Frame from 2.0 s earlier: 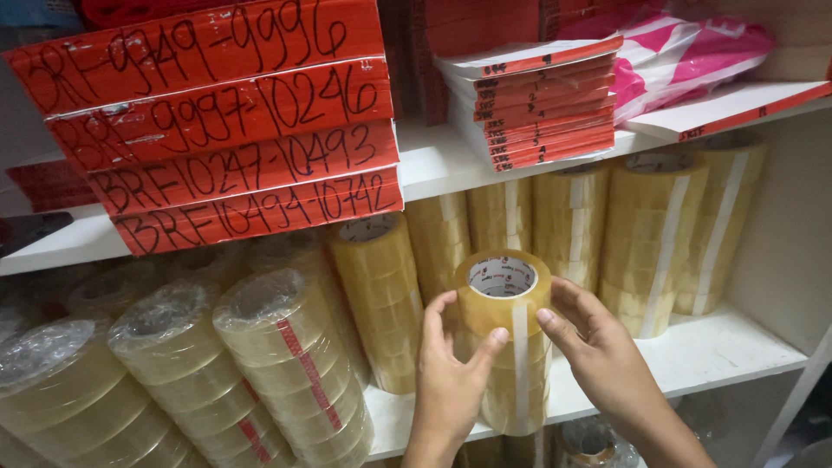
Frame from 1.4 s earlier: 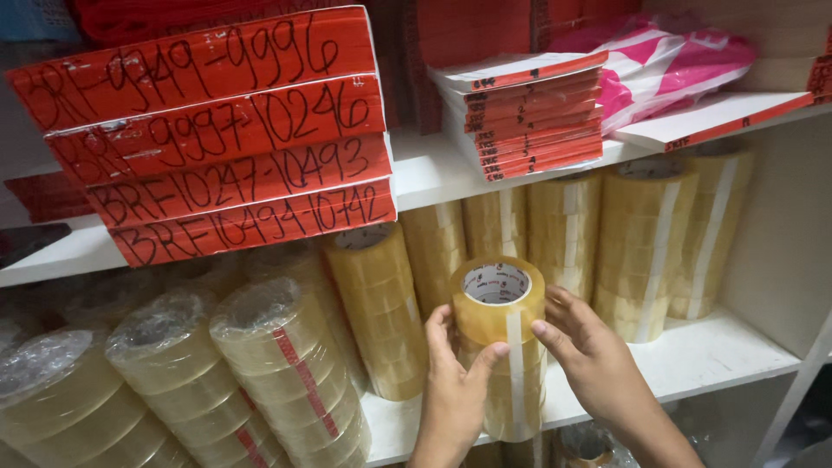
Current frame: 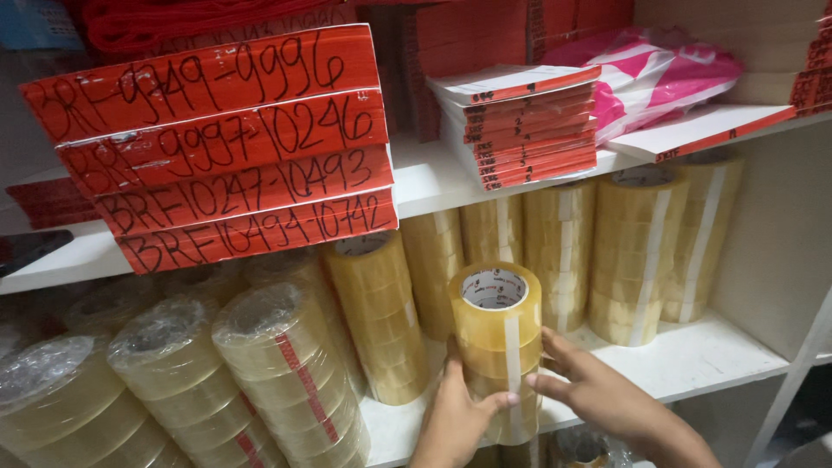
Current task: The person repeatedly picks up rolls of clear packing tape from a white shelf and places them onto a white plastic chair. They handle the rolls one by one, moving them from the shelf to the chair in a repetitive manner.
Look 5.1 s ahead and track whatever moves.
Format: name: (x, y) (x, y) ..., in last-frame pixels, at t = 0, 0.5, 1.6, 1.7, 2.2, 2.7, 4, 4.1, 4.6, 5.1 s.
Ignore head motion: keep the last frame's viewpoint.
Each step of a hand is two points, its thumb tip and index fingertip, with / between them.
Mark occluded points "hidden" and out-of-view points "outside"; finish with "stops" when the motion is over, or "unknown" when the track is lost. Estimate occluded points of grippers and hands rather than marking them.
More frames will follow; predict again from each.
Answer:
stack of clear packing tape rolls: (501, 354) (501, 355) (507, 329) stops
clear packing tape roll: hidden hidden outside outside outside outside (599, 259) (560, 258) (499, 263) (494, 267)
left hand: (517, 395)/(457, 329) (514, 396)/(463, 328) outside outside outside outside (596, 312)/(529, 239) (553, 313)/(491, 249) (493, 309)/(440, 262) (494, 311)/(442, 266)
right hand: (530, 378)/(539, 326) (537, 378)/(538, 329) (744, 413)/(727, 360) outside/(819, 371) outside outside (658, 313)/(644, 224) (653, 313)/(620, 231) (562, 307)/(550, 238) (542, 324)/(542, 259)

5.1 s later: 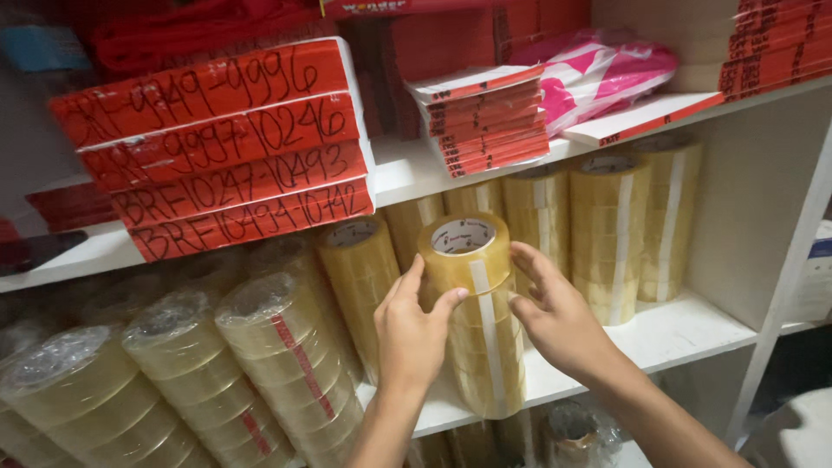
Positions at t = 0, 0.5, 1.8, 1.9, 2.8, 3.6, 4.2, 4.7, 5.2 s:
stack of clear packing tape rolls: (485, 348) (485, 350) (481, 341) (481, 342) (491, 332) (617, 301) (672, 282) (703, 260) (710, 244)
clear packing tape roll: (465, 252) (468, 254) (465, 255) (466, 255) (480, 253) (622, 222) (685, 203) (716, 190) (722, 176)
left hand: (465, 292)/(418, 254) (463, 293)/(421, 258) (472, 316)/(415, 280) (484, 344)/(432, 316) (499, 396)/(451, 334) (620, 365)/(567, 306) (657, 355)/(621, 299) (683, 342)/(648, 308) (690, 334)/(656, 290)
right hand: (510, 302)/(510, 243) (513, 306)/(510, 251) (510, 338)/(526, 266) (505, 342)/(534, 279) (495, 392)/(517, 329) (615, 362)/(652, 302) (667, 342)/(699, 300) (695, 328)/(747, 292) (699, 317)/(762, 280)

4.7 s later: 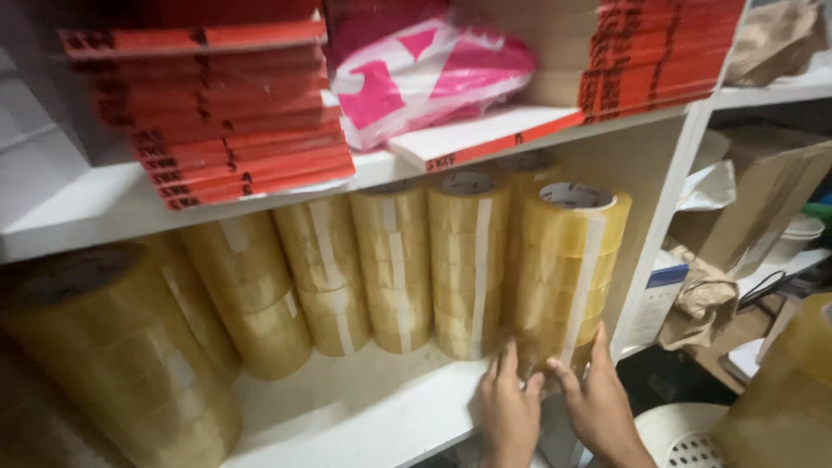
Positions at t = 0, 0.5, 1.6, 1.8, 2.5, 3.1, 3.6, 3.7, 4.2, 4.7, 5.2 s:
clear packing tape roll: (816, 331) (816, 331) (816, 331) (816, 331) (816, 332) (755, 322) (537, 356) (503, 367) (377, 430) (365, 440) (353, 435)
left hand: (542, 376)/(511, 339) (549, 373)/(518, 320) (573, 421)/(572, 390) (637, 465)/(643, 448) outside/(776, 309) outside/(745, 305) (542, 433)/(490, 358) (500, 444)/(452, 369) outside/(321, 430) outside/(312, 427) (286, 454)/(285, 430)
right hand: (554, 362)/(600, 319) (557, 348)/(613, 308) (611, 381)/(650, 330) (702, 410)/(733, 340) outside (831, 402)/outside (568, 436)/(582, 366) (537, 445)/(544, 375) outside/(387, 445) outside/(421, 434) outside/(365, 454)

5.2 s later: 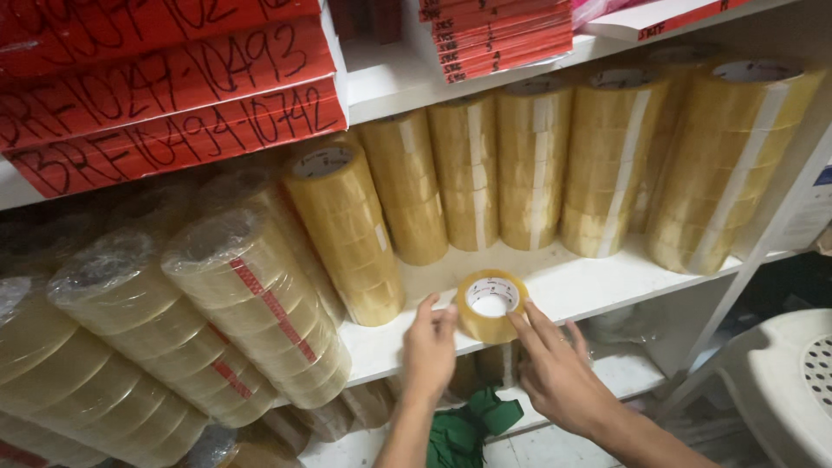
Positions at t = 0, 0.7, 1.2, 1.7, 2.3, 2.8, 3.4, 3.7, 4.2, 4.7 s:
clear packing tape roll: outside outside outside outside outside outside outside outside (596, 272) (506, 283)
left hand: (450, 307)/(440, 297) (485, 307)/(450, 285) (486, 315)/(457, 288) (507, 316)/(490, 282) outside outside outside (823, 294)/(780, 242) (576, 312)/(546, 270) (492, 331)/(468, 290)
right hand: (530, 369)/(510, 313) (552, 357)/(540, 302) (551, 388)/(523, 324) (619, 365)/(614, 311) outside outside outside outside (628, 312)/(619, 277) (536, 311)/(528, 265)

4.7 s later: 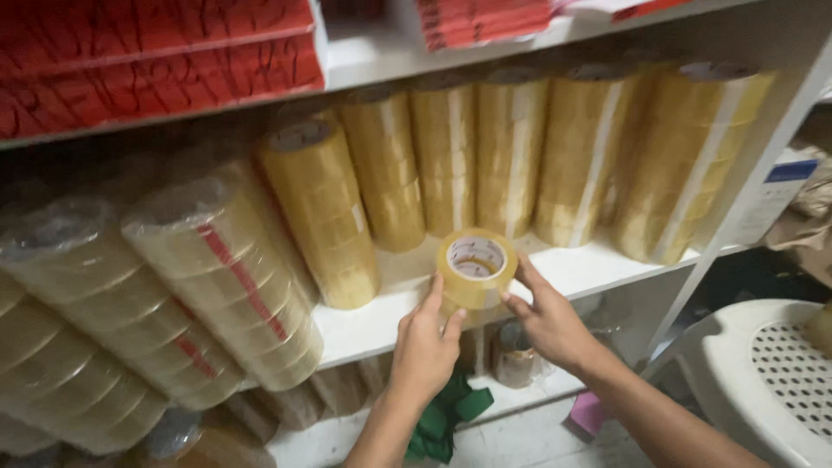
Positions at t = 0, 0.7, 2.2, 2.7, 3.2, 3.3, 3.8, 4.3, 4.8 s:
left hand: (460, 314)/(438, 273) (457, 312)/(433, 281) (461, 327)/(427, 280) (461, 327)/(427, 279) (486, 320)/(440, 269) (495, 315)/(467, 269) (765, 354)/(783, 317) outside outside
right hand: (503, 294)/(498, 250) (497, 293)/(505, 250) (492, 308)/(501, 260) (490, 309)/(500, 261) (529, 305)/(547, 254) (562, 303)/(576, 247) outside outside outside

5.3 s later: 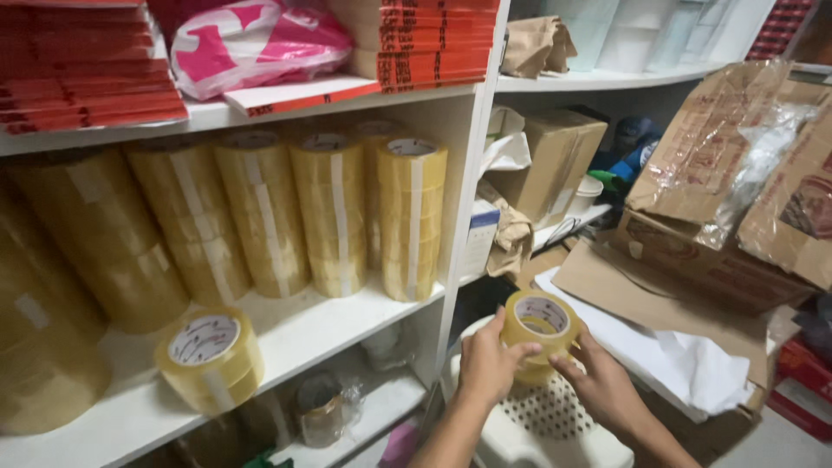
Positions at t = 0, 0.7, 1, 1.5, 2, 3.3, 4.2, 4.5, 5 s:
clear packing tape roll: (541, 322) (516, 347) (493, 355) (363, 374) (266, 355) (198, 332) (199, 333) (200, 334) (207, 331)
clear packing tape roll: (536, 360) (536, 360) (545, 343) (518, 365) stops
left hand: (539, 346)/(499, 307) (530, 391)/(501, 342) (498, 400)/(475, 343) (362, 438)/(347, 350) (228, 437)/(151, 324) (184, 349)/(142, 329) (196, 367)/(139, 332) (192, 368)/(135, 330) (191, 372)/(138, 335)
right hand: (552, 354)/(557, 315) (519, 384)/(551, 330) (526, 388)/(532, 351) (398, 399)/(416, 328) (252, 425)/(300, 311) (246, 377)/(229, 331) (232, 393)/(229, 331) (232, 395)/(232, 332) (240, 396)/(239, 328)

